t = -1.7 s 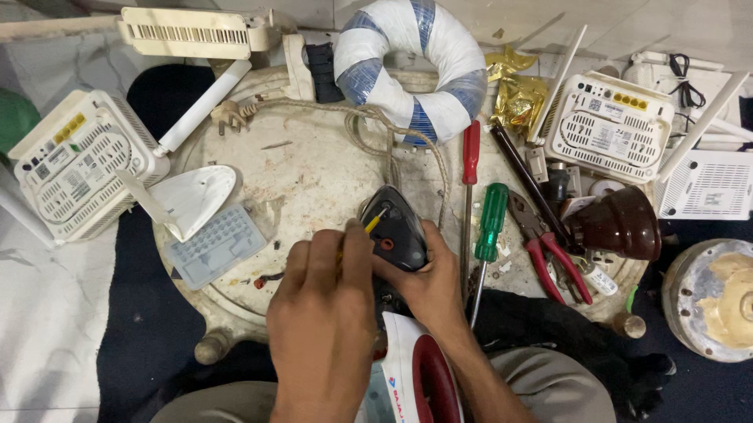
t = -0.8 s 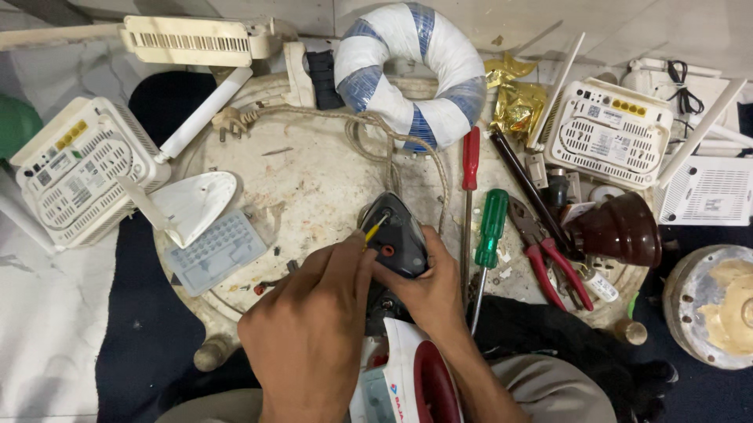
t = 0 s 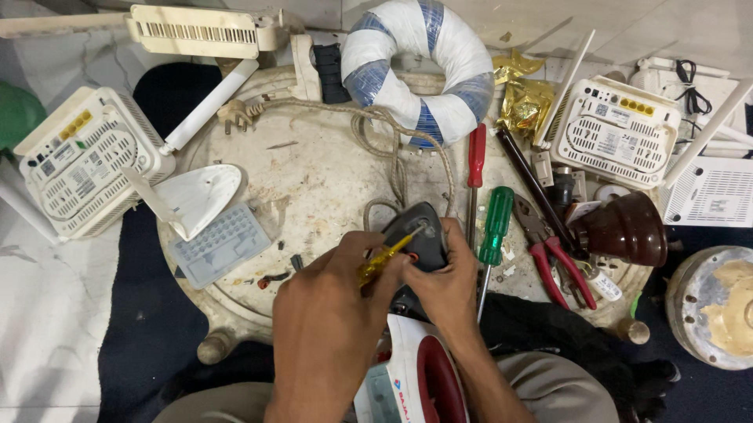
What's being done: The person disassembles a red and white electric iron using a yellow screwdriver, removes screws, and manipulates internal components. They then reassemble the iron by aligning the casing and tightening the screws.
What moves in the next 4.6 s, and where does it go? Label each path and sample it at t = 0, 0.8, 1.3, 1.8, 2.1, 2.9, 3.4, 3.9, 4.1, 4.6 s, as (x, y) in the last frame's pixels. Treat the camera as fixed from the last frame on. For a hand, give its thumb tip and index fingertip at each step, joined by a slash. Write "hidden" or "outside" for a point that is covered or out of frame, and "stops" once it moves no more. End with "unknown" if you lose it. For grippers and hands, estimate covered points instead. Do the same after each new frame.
yellow screwdriver: (380, 260) (412, 246) (415, 238) (411, 242) hidden hidden hidden (415, 223) (408, 222) hidden
opened electric iron with dark base: (420, 243) (421, 240) (420, 231) (421, 237) (426, 222) (425, 209) (424, 228) (423, 226) (421, 230) (426, 210)
left hand: (396, 263)/(374, 242) (400, 289)/(393, 262) (416, 293)/(416, 258) (405, 269)/(394, 270) (409, 288)/(406, 271) (403, 263)/(400, 253) (384, 298)/(394, 271) (422, 241)/(401, 246) (407, 245)/(391, 246) (391, 252)/(389, 238)
right hand: (404, 255)/(419, 232) (402, 252)/(421, 240) (414, 248)/(427, 227) (407, 248)/(429, 236) (417, 245)/(434, 228) (407, 245)/(428, 228) (410, 240)/(429, 221) (410, 228)/(425, 219) (396, 237)/(422, 223) (407, 240)/(430, 215)

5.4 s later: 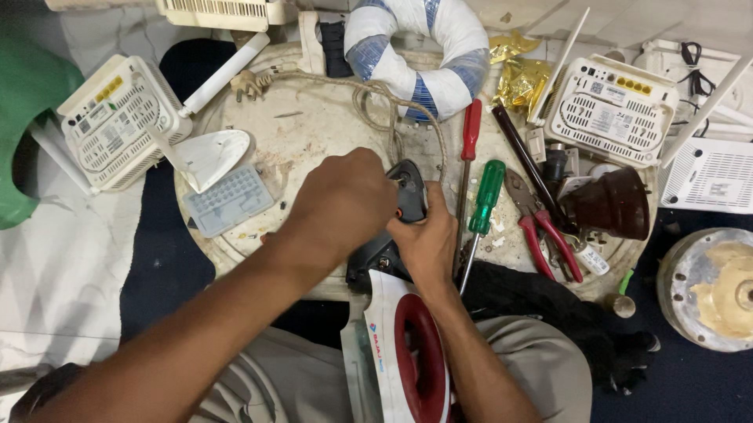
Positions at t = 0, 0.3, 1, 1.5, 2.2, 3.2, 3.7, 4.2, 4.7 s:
yellow screwdriver: hidden hidden hidden hidden hidden (358, 143) (367, 141) (376, 137) (377, 142)
opened electric iron with dark base: (406, 202) (411, 201) (378, 241) (389, 270) (376, 261) (368, 241) stops
left hand: (388, 187)/(370, 192) (380, 210)/(383, 202) (387, 191)/(368, 196) (388, 216)/(387, 209) (406, 181)/(394, 143) (379, 151)/(365, 111) (381, 148)/(376, 110) (384, 145)/(390, 101) (381, 138)/(379, 112)
right hand: (381, 205)/(410, 188) (388, 211)/(413, 196) (375, 213)/(401, 199) (398, 193)/(410, 189) (376, 212)/(404, 191) (365, 219)/(392, 180) (365, 222)/(389, 188) (399, 193)/(402, 159) (380, 178)/(375, 167)

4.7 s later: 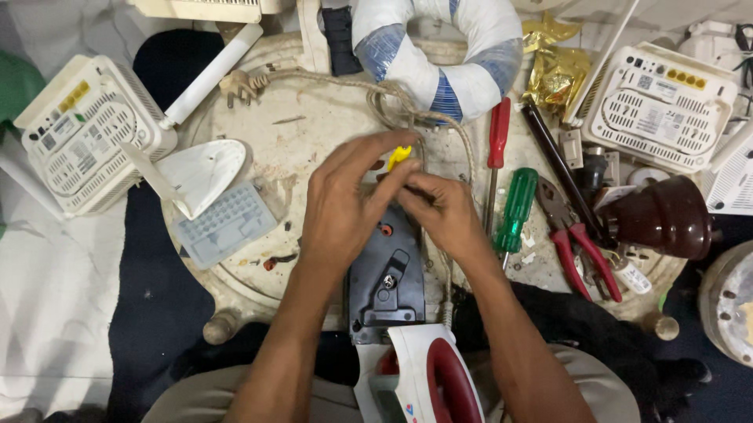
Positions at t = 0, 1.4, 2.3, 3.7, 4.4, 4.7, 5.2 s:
opened electric iron with dark base: (387, 270) (387, 270) (387, 270) (400, 296) (397, 288) stops
left hand: (411, 162)/(409, 132) (407, 159)/(416, 138) (410, 161)/(409, 132) (394, 151)/(404, 145) (397, 129)/(409, 136) (408, 126)/(423, 141) (403, 135)/(411, 139)
right hand: (398, 193)/(392, 179) (398, 190)/(393, 172) (399, 182)/(400, 177) (403, 204)/(404, 194) (404, 206)/(403, 188) (399, 207)/(402, 194) (405, 204)/(405, 194)

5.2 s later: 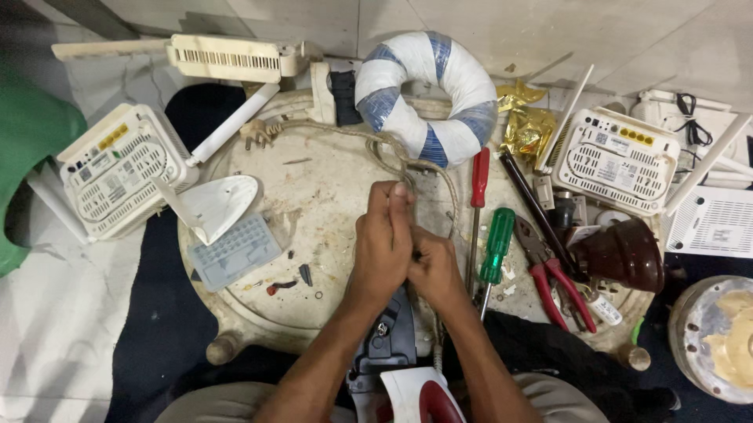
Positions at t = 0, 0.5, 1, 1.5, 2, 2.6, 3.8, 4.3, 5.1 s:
left hand: (398, 191)/(405, 194) (395, 214)/(393, 202) (415, 191)/(425, 206) (390, 195)/(398, 197) (401, 190)/(408, 195) (406, 193)/(413, 198) (392, 192)/(397, 188) (379, 191)/(392, 198) (398, 204)/(407, 227)

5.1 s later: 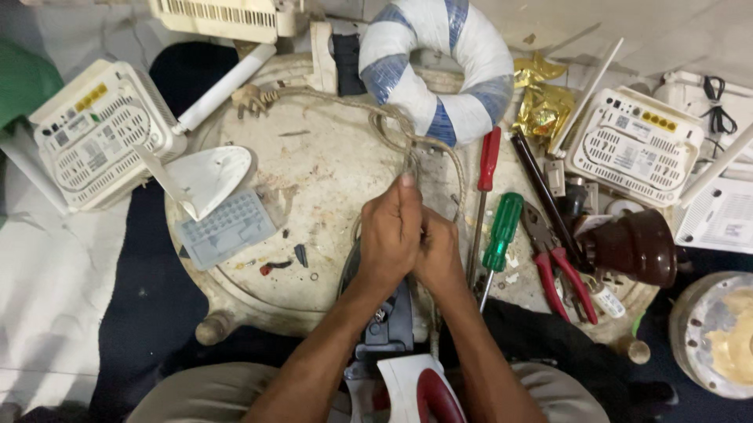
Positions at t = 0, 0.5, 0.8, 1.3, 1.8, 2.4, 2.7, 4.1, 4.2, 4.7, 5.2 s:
yellow screwdriver: hidden (419, 192) (490, 184) (529, 219) (526, 220) (527, 212) (516, 217) (446, 199) (426, 181) (352, 178) (367, 184)
opened electric iron with dark base: (391, 315) (382, 307) stops
left hand: (407, 182)/(415, 208) (375, 165)/(411, 174) (400, 196)/(418, 190) (417, 239)/(429, 220) (414, 241)/(426, 225) (411, 229)/(423, 213) (414, 240)/(416, 218) (404, 247)/(400, 231) (392, 234)/(393, 218) (374, 218)/(368, 212) (377, 222)/(372, 217)
right hand: (399, 225)/(402, 214) (399, 220)/(400, 214) (450, 201)/(443, 194) (477, 227)/(470, 214) (479, 230)/(471, 211) (469, 214)/(466, 199) (463, 218)/(459, 209) (414, 238)/(411, 225) (433, 225)/(419, 212) (370, 265)/(390, 225) (375, 263)/(388, 221)

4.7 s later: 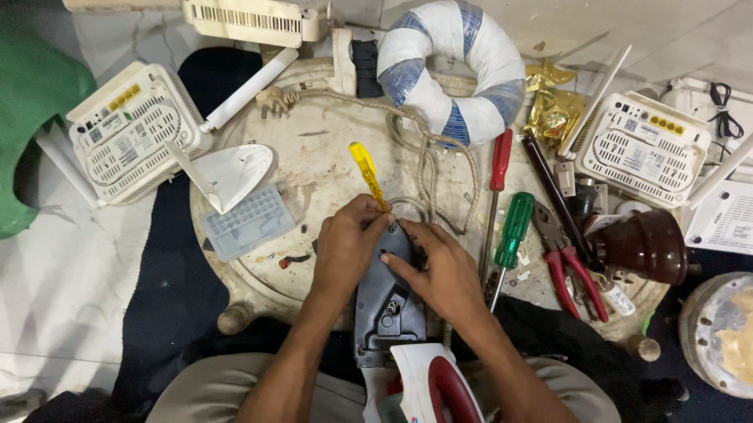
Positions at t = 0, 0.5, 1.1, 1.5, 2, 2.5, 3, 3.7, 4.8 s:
yellow screwdriver: (369, 176) (383, 183) (403, 205) (401, 197) (408, 194) (417, 206) (411, 194) (417, 203) (415, 202)
left hand: (389, 215)/(384, 210) (392, 218)/(387, 214) (387, 220)/(391, 202) (407, 214)/(396, 183) (404, 205)/(408, 177) (416, 213)/(418, 192) (412, 198)/(410, 181) (427, 207)/(417, 191) (422, 211)/(423, 179)
right hand: (385, 260)/(404, 222) (390, 257)/(403, 218) (397, 225)/(401, 205) (402, 220)/(401, 213) (405, 223)/(407, 199) (406, 223)/(412, 210) (412, 223)/(413, 199) (412, 221)/(418, 203) (412, 227)/(415, 208)

